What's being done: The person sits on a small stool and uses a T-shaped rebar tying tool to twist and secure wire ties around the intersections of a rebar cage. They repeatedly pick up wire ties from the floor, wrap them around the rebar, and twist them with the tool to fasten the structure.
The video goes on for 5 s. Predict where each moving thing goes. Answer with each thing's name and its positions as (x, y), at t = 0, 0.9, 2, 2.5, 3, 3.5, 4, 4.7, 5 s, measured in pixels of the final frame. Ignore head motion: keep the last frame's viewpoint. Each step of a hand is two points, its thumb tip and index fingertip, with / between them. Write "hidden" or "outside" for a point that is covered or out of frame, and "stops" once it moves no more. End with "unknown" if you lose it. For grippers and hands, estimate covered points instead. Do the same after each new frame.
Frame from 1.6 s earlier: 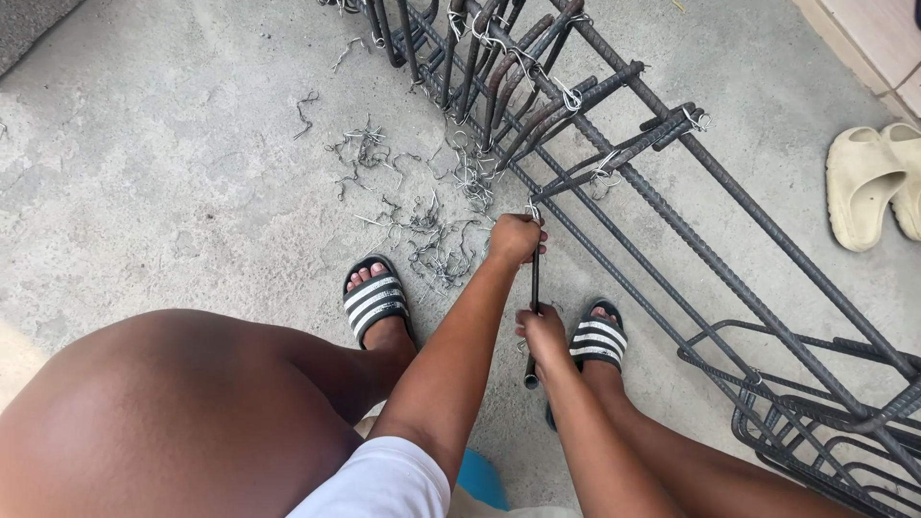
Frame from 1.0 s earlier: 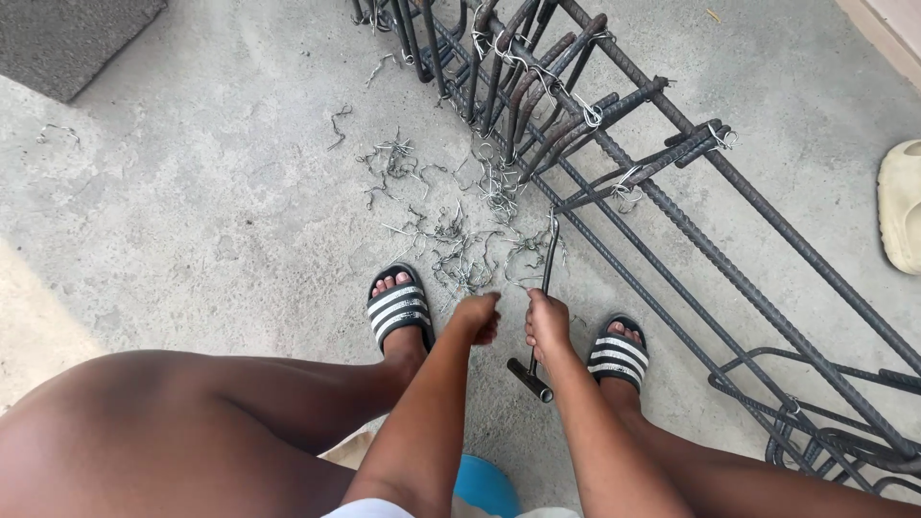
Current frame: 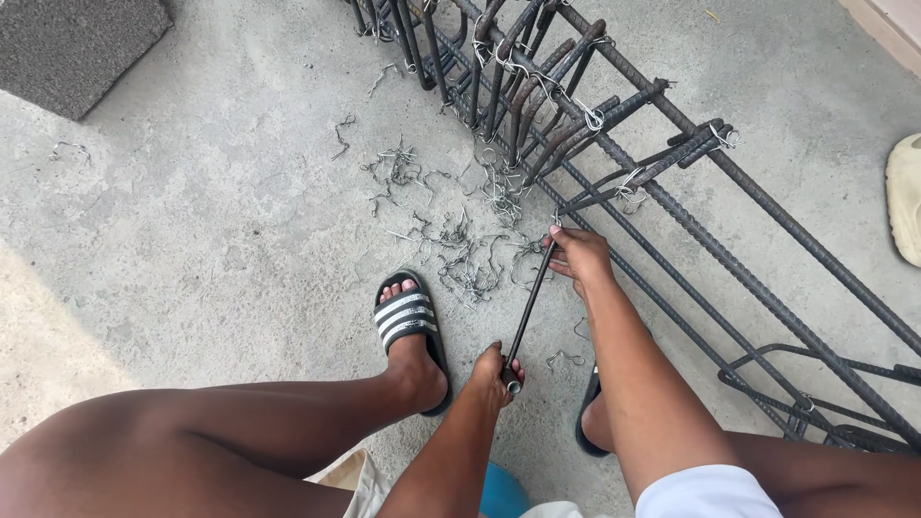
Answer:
T-shaped metal rebar tying tool: (528, 314) (501, 304) (541, 285) (554, 279) (567, 281) (580, 249) (566, 248) (610, 259) (570, 280)
left hand: (496, 344)/(502, 358) (450, 332)/(455, 342) (519, 289)/(510, 301) (570, 319)/(555, 316) (595, 342)/(593, 330) (593, 329)/(600, 326) (555, 335)/(557, 338) (625, 299)/(613, 286) (587, 347)/(590, 337)
right hand: (555, 227)/(557, 230) (550, 225)/(542, 232) (553, 237)/(549, 219) (555, 243)/(558, 230) (567, 268)/(558, 260) (560, 285)/(555, 276) (567, 307)/(555, 300) (571, 294)/(558, 288) (573, 282)/(567, 271)

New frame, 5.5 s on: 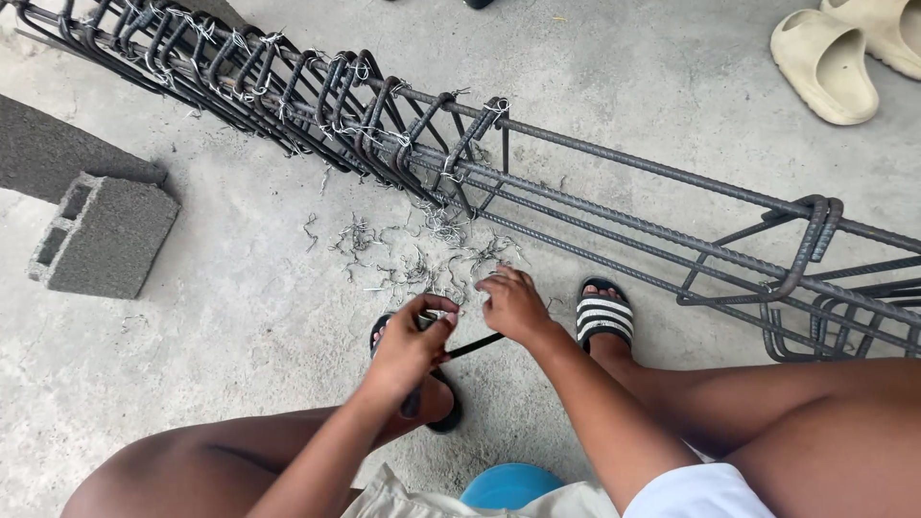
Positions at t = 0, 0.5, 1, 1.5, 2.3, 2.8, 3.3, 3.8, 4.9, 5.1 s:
T-shaped metal rebar tying tool: (463, 350) (453, 310) (490, 343) (473, 289) (497, 268) (601, 242) (613, 148) (584, 194) (740, 9) (695, 1)
left hand: (453, 324)/(456, 317) (329, 252)/(314, 234) (295, 232)/(289, 214) (299, 222)/(290, 213) (372, 231)/(366, 238) (457, 237)/(438, 219) (478, 213)/(468, 225) (478, 211)/(466, 227) (473, 195)/(458, 226) (472, 199)/(457, 234)
right hand: (489, 304)/(478, 286) (499, 332)/(513, 334) (531, 328)/(538, 331) (509, 295)/(511, 291) (535, 307)/(533, 309) (606, 284)/(612, 310) (634, 193)/(645, 216) (611, 226)/(614, 243) (780, 85)/(785, 130) (716, 78)/(703, 96)

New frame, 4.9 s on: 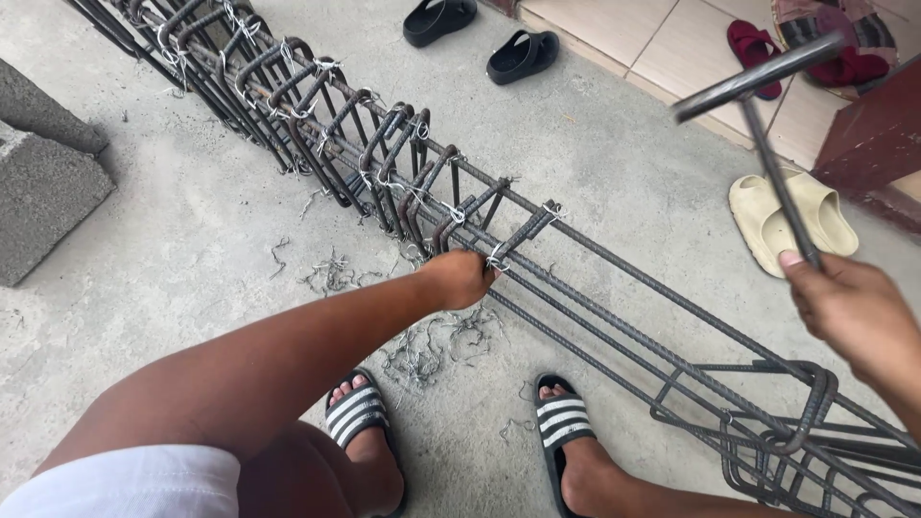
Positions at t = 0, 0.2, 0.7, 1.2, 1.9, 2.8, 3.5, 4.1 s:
T-shaped metal rebar tying tool: (777, 180) (750, 164) (779, 148) (685, 173) (677, 199) (654, 188) (599, 236) (610, 177)
left hand: (499, 267)/(473, 292) (496, 271)/(472, 300) (501, 275)/(472, 304) (502, 275)/(477, 303) (490, 267)/(471, 302) (496, 273)/(475, 309) (443, 268)/(430, 285) (488, 199)/(460, 217)
right hand: (798, 252)/(795, 290) (755, 233)/(738, 243) (751, 195)/(748, 209) (715, 209)/(712, 235) (712, 236)/(709, 264) (688, 220)/(683, 258) (640, 255)/(644, 278) (628, 209)/(617, 243)

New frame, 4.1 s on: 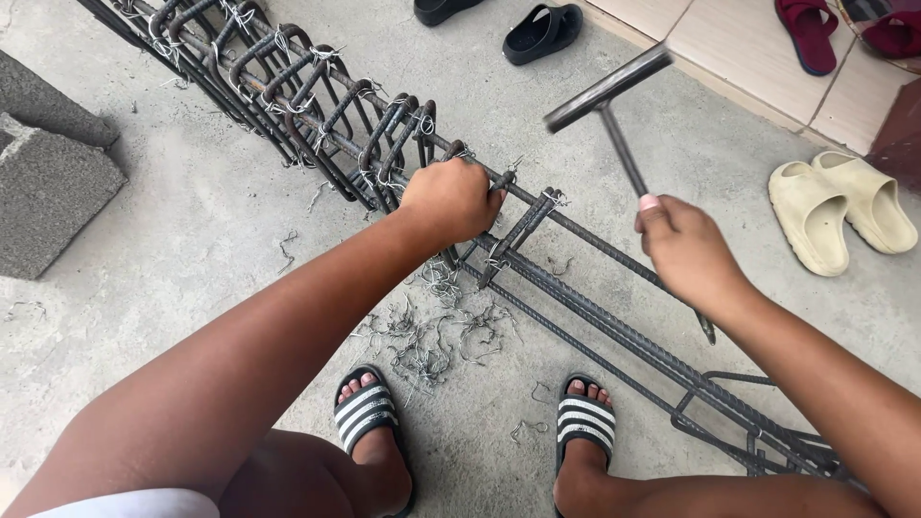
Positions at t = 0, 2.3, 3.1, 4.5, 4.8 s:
T-shaped metal rebar tying tool: (630, 170) (658, 163) outside (414, 299) (374, 319)
rectangular rebar stirrup: (761, 426) (761, 426) (761, 426) (752, 387) (719, 387)
left hand: (495, 197)/(466, 216) (507, 227)/(507, 238) (729, 294)/(722, 223) (446, 232)/(456, 279) (408, 256)/(415, 306)
right hand: (650, 206)/(638, 242) (695, 199)/(691, 235) outside (774, 416)/(802, 293) (728, 389)/(758, 279)

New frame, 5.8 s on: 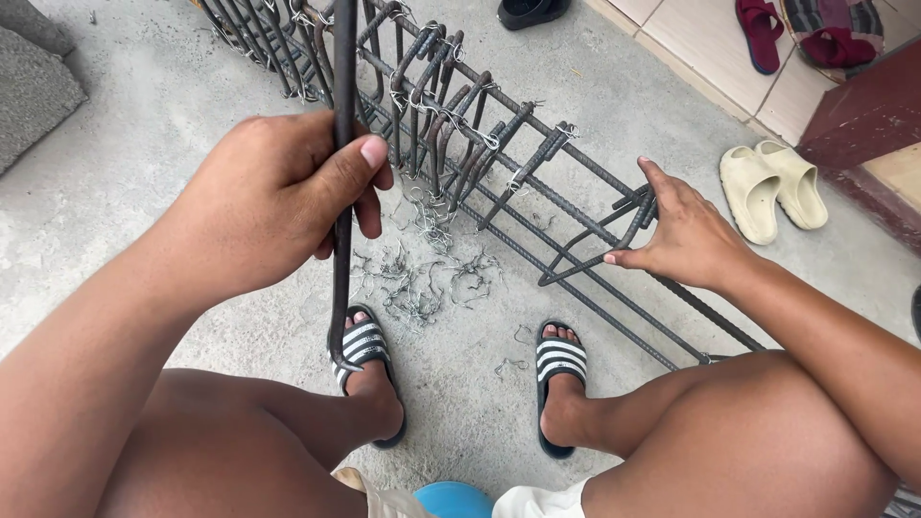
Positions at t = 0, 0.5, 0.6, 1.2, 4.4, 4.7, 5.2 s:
T-shaped metal rebar tying tool: (343, 165) (269, 140) (270, 136) (295, 144) hidden hidden hidden
rectangular rebar stirrup: (600, 240) (570, 210) (568, 209) (550, 204) (531, 171) stops
silver wire tie: hidden hidden hidden hidden hidden (332, 280) (354, 281)
left hand: (376, 149)/(378, 197) (303, 144)/(315, 195) (303, 143)/(316, 194) (329, 151)/(338, 201) (389, 311)/(386, 291) (320, 290)/(325, 281) (355, 289)/(350, 290)
right hand: (613, 260)/(649, 157) (578, 235)/(603, 131) (575, 232)/(600, 130) (554, 224)/(583, 126) unknown

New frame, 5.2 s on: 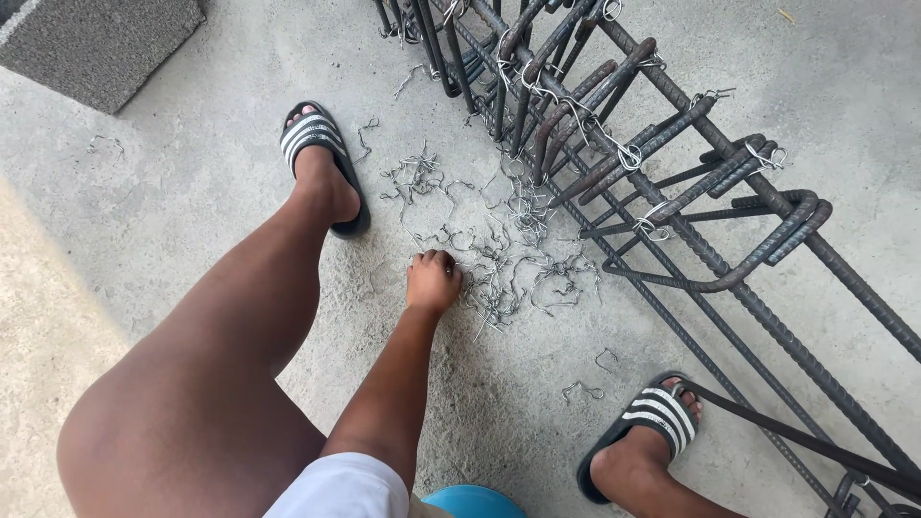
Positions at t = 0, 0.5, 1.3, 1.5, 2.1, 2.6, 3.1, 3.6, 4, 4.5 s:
T-shaped metal rebar tying tool: hidden (794, 415) (909, 334) (883, 360) (891, 405) (873, 344) (879, 347) outside outside (822, 446)
silver wire tie: (455, 262) (470, 249) (559, 242) (564, 227) (581, 194) (597, 185) (588, 207) (605, 201) (602, 227) (559, 254)
left hand: (455, 272)/(450, 271) (467, 242)/(457, 268) (554, 260)/(519, 287) (551, 246)/(525, 275) (593, 207)/(546, 256) (609, 186)/(566, 226) (570, 190)/(560, 256) (567, 185)/(545, 263) (554, 177)/(549, 262) (530, 150)/(517, 237)

